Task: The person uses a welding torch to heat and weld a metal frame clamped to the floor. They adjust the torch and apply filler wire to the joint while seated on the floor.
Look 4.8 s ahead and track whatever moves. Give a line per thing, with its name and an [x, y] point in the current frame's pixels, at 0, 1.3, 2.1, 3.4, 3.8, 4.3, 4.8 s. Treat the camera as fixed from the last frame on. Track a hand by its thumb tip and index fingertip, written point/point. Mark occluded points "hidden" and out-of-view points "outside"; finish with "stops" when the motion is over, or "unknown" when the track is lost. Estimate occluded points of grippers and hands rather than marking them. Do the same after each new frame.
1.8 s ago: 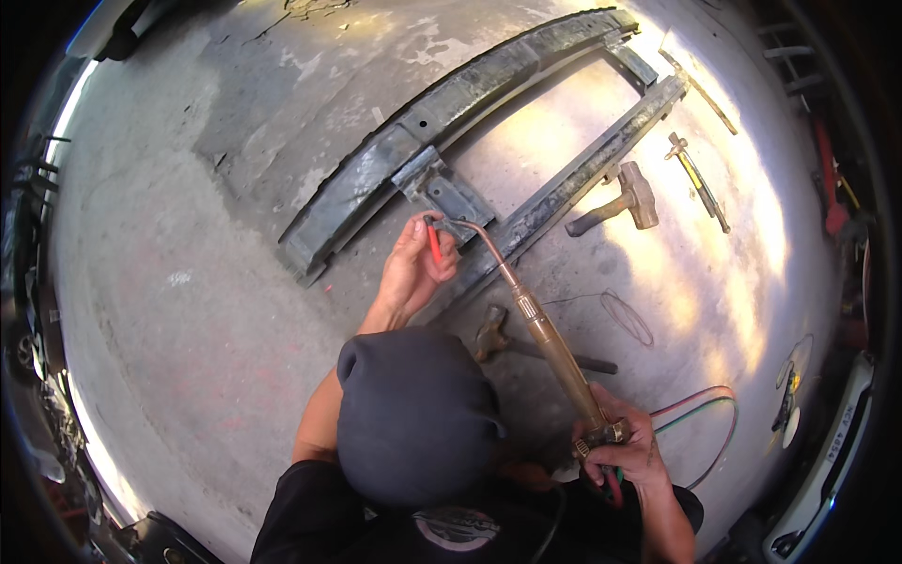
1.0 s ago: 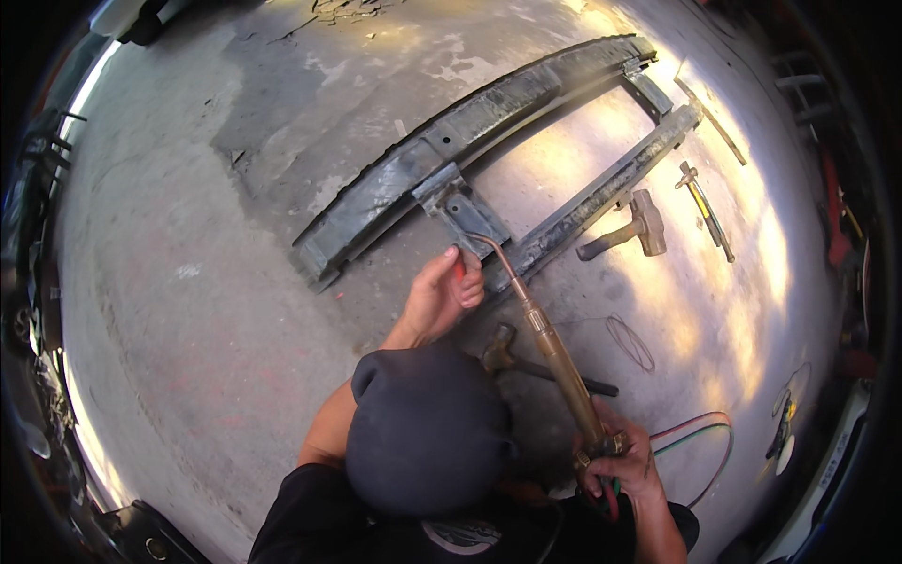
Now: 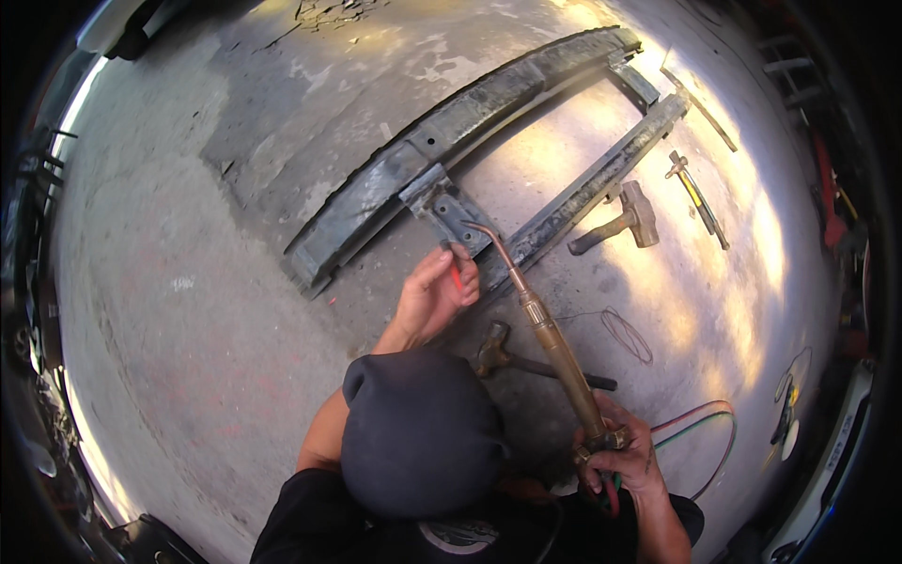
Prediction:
brass gas welding torch: [555, 351] [551, 361] [694, 323] [744, 307] [719, 314] [704, 306] [690, 311]
red lighter: [455, 274] [446, 271] [509, 330] [602, 201] hidden hidden hidden
left hand: [444, 251]/[464, 255] [432, 247]/[460, 268] [504, 336]/[507, 327] [609, 205]/[606, 201] [603, 189]/[598, 185] [623, 180]/[618, 181] [626, 169]/[624, 176]
right hand: [591, 463]/[596, 393] [585, 466]/[588, 396] [686, 449]/[708, 372] [736, 404]/[730, 366] [715, 408]/[712, 362] [703, 411]/[704, 360] [697, 408]/[697, 356]

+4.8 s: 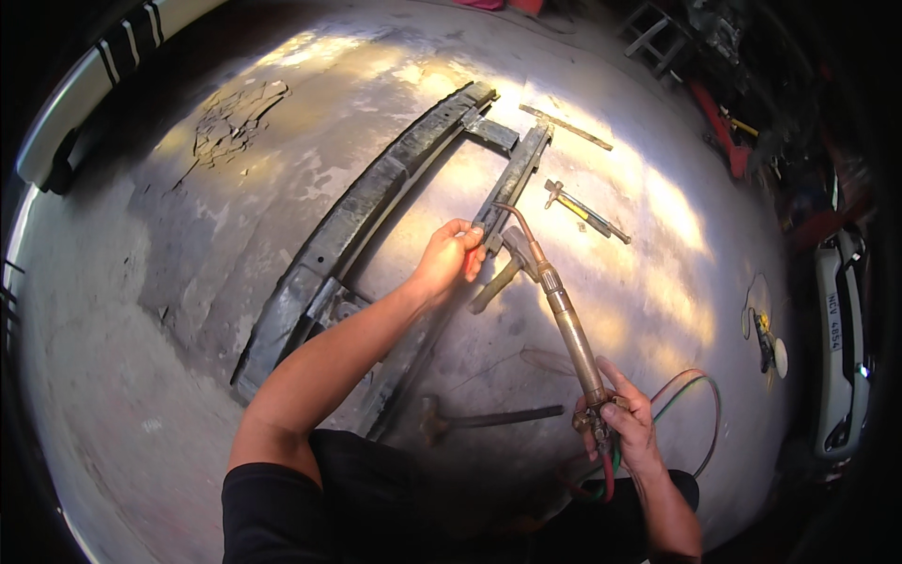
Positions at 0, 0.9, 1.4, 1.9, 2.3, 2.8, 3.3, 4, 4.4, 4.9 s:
brass gas welding torch: [569, 327] [562, 337] [584, 321] [570, 338] [571, 337] [593, 323] [606, 316] [605, 314] [606, 315] [601, 320]
red lighter: hidden [459, 219] [467, 218] [475, 217] [477, 227] [505, 314] [563, 350] [600, 411] [601, 415] [596, 409]
left hand: [479, 230]/[481, 236] [456, 189]/[472, 223] [517, 264]/[523, 276] [463, 189]/[490, 222] [477, 213]/[485, 240] [515, 325]/[508, 323] [584, 370]/[580, 358] [603, 429]/[623, 401] [597, 429]/[625, 403] [602, 427]/[615, 402]
right hand: [607, 403]/[597, 359] [614, 421]/[593, 375] [614, 436]/[609, 367] [599, 448]/[597, 376] [600, 447]/[596, 377] [635, 417]/[617, 359] [654, 388]/[624, 355] [647, 391]/[623, 354] [650, 392]/[625, 356] [634, 408]/[619, 356]

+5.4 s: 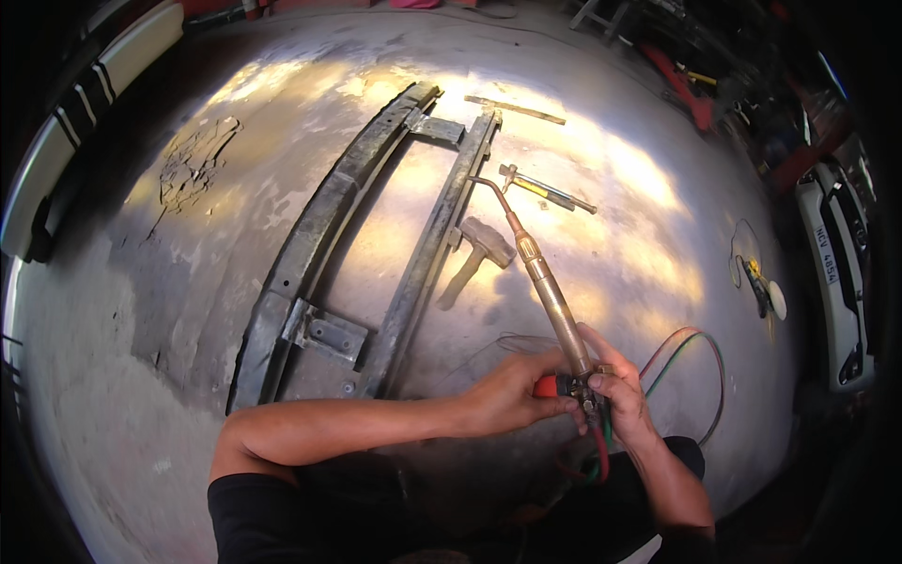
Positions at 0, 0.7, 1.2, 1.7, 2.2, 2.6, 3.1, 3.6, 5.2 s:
brass gas welding torch: [550, 293] [555, 290] [565, 284] [564, 280] [567, 273] [546, 276] [559, 275] [556, 291] [525, 319]
red lighter: [551, 386] [534, 378] [524, 372] [521, 363] [517, 360] [516, 353] [530, 353] [459, 277] [408, 219]
left hand: [576, 405]/[582, 373] [555, 396]/[552, 372] [542, 352]/[539, 365] [541, 350]/[533, 353] [538, 341]/[534, 344] [537, 358]/[531, 347] [553, 353]/[544, 350] [467, 253]/[469, 254] [391, 194]/[424, 225]
right hand: [597, 373]/[579, 329] [581, 372]/[576, 325] [572, 362]/[569, 312] [570, 352]/[567, 304] [574, 349]/[566, 303] [562, 354]/[560, 302] [568, 365]/[570, 303] [576, 379]/[568, 316] [575, 431]/[562, 351]

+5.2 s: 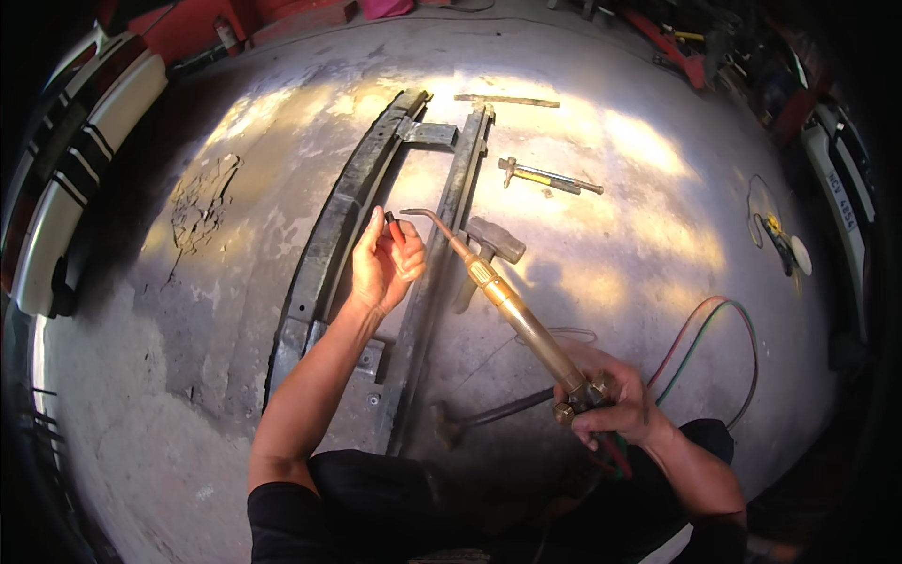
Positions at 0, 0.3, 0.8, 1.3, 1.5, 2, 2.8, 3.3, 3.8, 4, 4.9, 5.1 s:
brass gas welding torch: [517, 316] [515, 320] [521, 306] [514, 319] [513, 319] [514, 320] [518, 315] [517, 313] [517, 310] [518, 311] [530, 300] [548, 287]
red lighter: [395, 231] [389, 228] [408, 236] [388, 228] [388, 232] [388, 229] [384, 226] [390, 231] [391, 232] [387, 226] [491, 318] [535, 343]
left hand: [374, 210]/[411, 234] [371, 205]/[400, 228] [387, 216]/[423, 240] [364, 205]/[402, 228] [373, 212]/[400, 234] [366, 207]/[403, 230] [362, 206]/[399, 228] [372, 213]/[404, 236] [375, 215]/[406, 238] [363, 206]/[404, 228] [512, 330]/[499, 336] [559, 365]/[551, 352]
right hand: [579, 426]/[561, 343] [579, 428]/[557, 347] [597, 389]/[567, 351] [590, 394]/[560, 347] [591, 393]/[561, 345] [575, 416]/[558, 346] [575, 411]/[560, 342] [574, 410]/[560, 340] [576, 406]/[562, 340] [577, 409]/[563, 342] [584, 399]/[572, 330] [595, 383]/[587, 315]

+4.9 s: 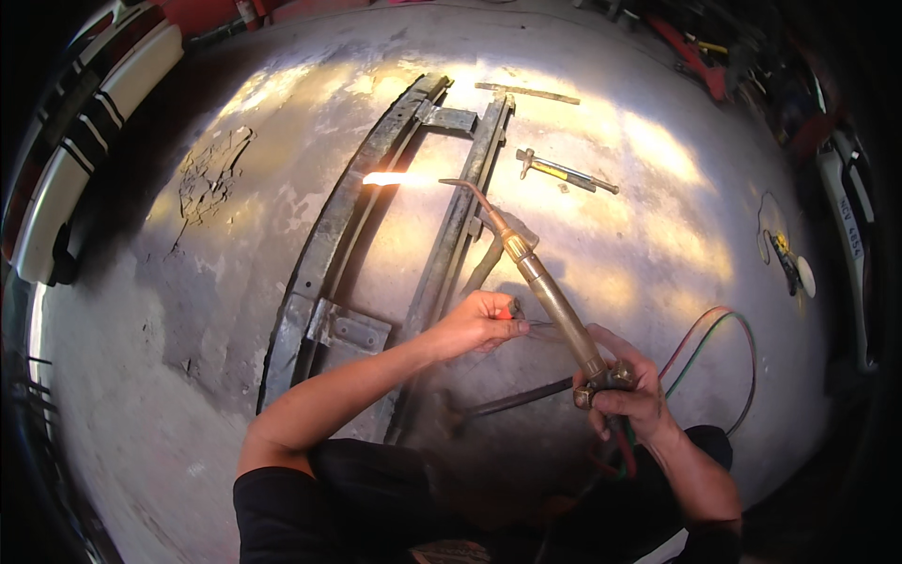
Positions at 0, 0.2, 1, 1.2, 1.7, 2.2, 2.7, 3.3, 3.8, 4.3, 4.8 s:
brass gas welding torch: [550, 296] [568, 284] [556, 274] [555, 276] [557, 280] [558, 281] [556, 285] [556, 285] stops
red lighter: [506, 312] [550, 340] [577, 374] [577, 376] [573, 373] [571, 372] [569, 373] stops
left hand: [527, 325]/[513, 330] [573, 364]/[566, 351] [582, 394]/[598, 371] [581, 396]/[601, 372] [581, 395]/[592, 373] [590, 392]/[601, 367] [584, 392]/[592, 373] [586, 393]/[597, 374] [590, 393]/[600, 370] [589, 391]/[599, 373] [581, 390]/[588, 372]
right hand: [597, 400]/[588, 330] [608, 385]/[603, 316] [603, 383]/[600, 313] [603, 383]/[601, 313] [619, 354]/[605, 357] [616, 360]/[598, 319] [612, 362]/[595, 322] stops

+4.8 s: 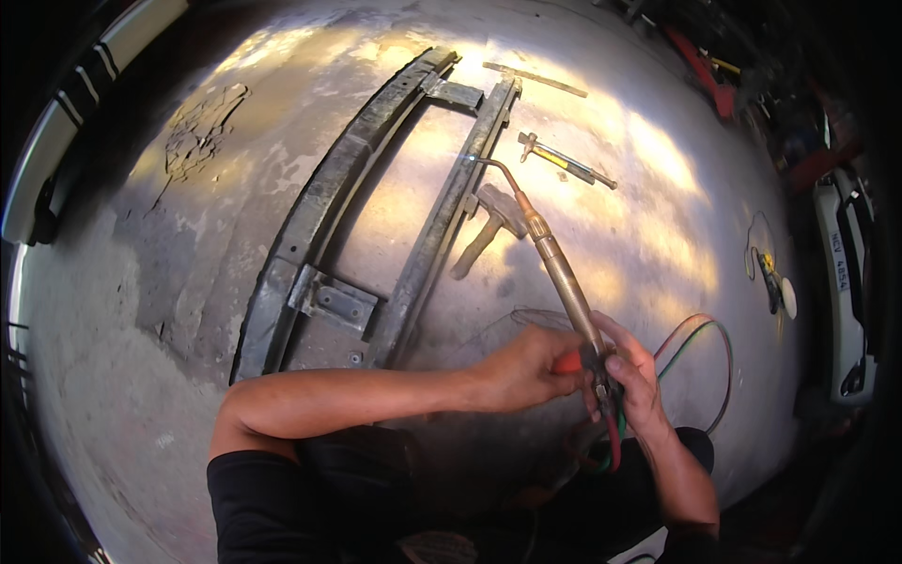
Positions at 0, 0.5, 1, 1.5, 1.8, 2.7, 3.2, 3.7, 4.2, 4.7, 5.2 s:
brass gas welding torch: [561, 275] [638, 276] [660, 265] [623, 239] [584, 217] [398, 338] [349, 343] [370, 337] [373, 365] [399, 332] [392, 368]
red lighter: [569, 362] [472, 339] [483, 351] [492, 361] [492, 361] [492, 361] [492, 361] [492, 361] [492, 361] [492, 361] hidden
coil of thin filler wire: [540, 319] [540, 319] [540, 319] [539, 341] [466, 373] [265, 416] [290, 438] [301, 432] [294, 444] [352, 393] [379, 390]
left hand: [585, 380]/[593, 362] [476, 349]/[468, 344] [513, 365]/[514, 348] [541, 326]/[529, 331] [481, 329]/[470, 321] [213, 378]/[224, 354] [257, 410]/[258, 391] [253, 396]/[280, 388] [256, 394]/[275, 392] [335, 399]/[350, 396] [364, 418]/[371, 415]
right hand: [613, 357]/[593, 316] [670, 327]/[648, 290] [686, 319]/[666, 285] [658, 285]/[632, 256] [623, 267]/[596, 234] [458, 403]/[447, 346] [385, 384]/[381, 348] [414, 387]/[408, 348] [419, 413]/[408, 374] [449, 386]/[448, 342] [436, 412]/[439, 367]

